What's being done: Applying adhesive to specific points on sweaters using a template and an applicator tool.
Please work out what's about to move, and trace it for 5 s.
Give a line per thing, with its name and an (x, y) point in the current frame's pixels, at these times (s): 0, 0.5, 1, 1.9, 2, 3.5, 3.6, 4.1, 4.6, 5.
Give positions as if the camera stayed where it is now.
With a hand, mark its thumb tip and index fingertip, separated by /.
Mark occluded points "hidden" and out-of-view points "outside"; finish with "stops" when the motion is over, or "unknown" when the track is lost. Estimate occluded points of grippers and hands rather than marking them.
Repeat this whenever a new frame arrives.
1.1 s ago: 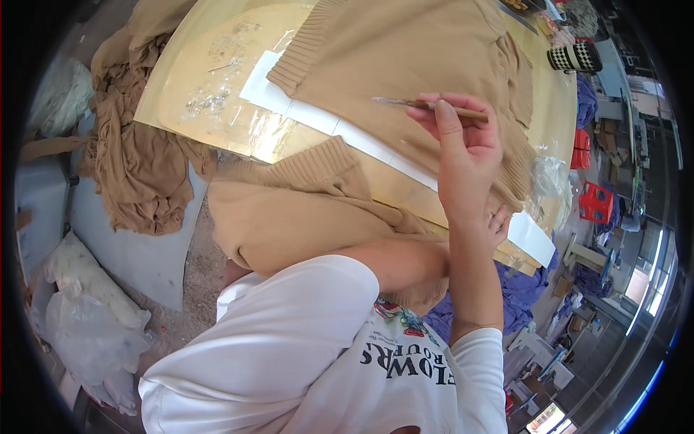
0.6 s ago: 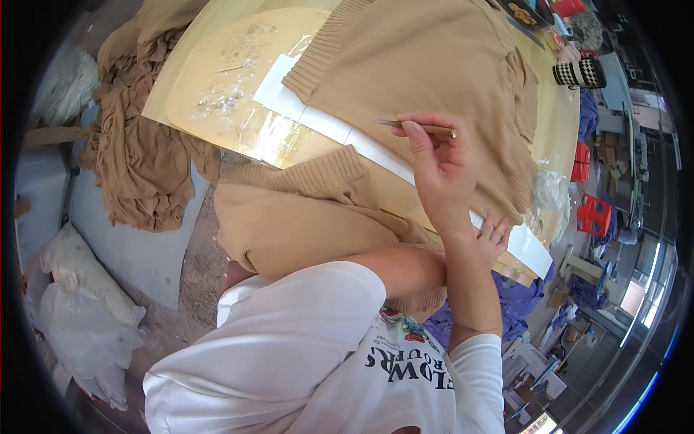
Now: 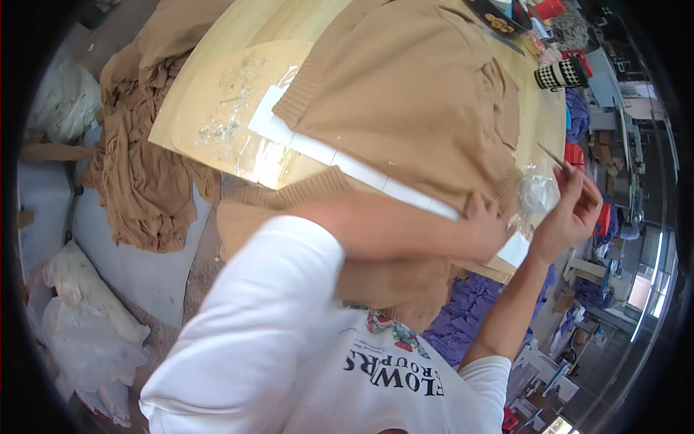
tan knit sweater: (412, 103) (406, 95) (133, 173) hidden hidden hidden hidden hidden hidden hidden
tan knit sweater: (369, 277) (369, 277) (313, 247) (348, 258) (356, 248) (354, 224) (363, 211) (353, 198) (345, 203) (340, 207)
thin applicator tool: (558, 162) hidden hidden hidden hidden (535, 230) (535, 230) (537, 191) (547, 198) (512, 250)
left hand: (485, 236)/(504, 217) outside (96, 163)/(76, 141) (254, 201)/(263, 187) (262, 185)/(270, 177) (472, 250)/(486, 238) (473, 252)/(489, 240) (468, 261)/(480, 238) unknown
right hand: (574, 177)/(574, 176) (438, 229)/(449, 195) (338, 207)/(353, 205) (516, 305)/(517, 302) (520, 304)/(521, 302) (487, 236)/(498, 231) (490, 233)/(502, 230) (536, 195)/(543, 188) (567, 207)/(555, 203) (522, 254)/(525, 253)

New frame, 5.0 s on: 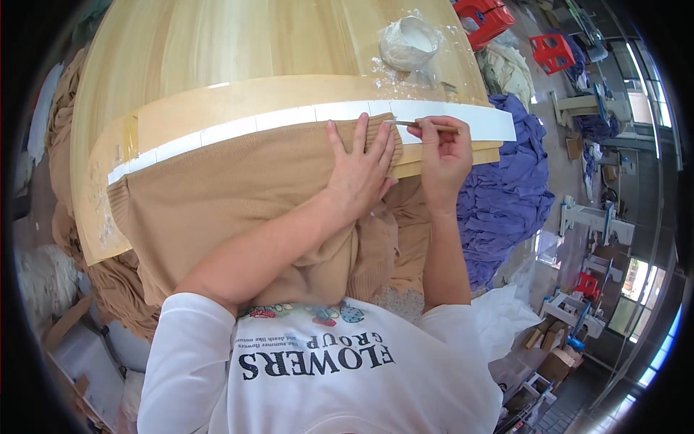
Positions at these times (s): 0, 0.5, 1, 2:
thin applicator tool: (425, 126) (386, 125) (304, 132) (174, 156)
left hand: (392, 179)/(392, 137) (394, 178)/(394, 141) (383, 159)/(390, 129) (415, 157)/(416, 128)
right hand: (429, 123)/(435, 119) (382, 126)/(390, 120) (290, 139)/(294, 127) (158, 169)/(161, 161)

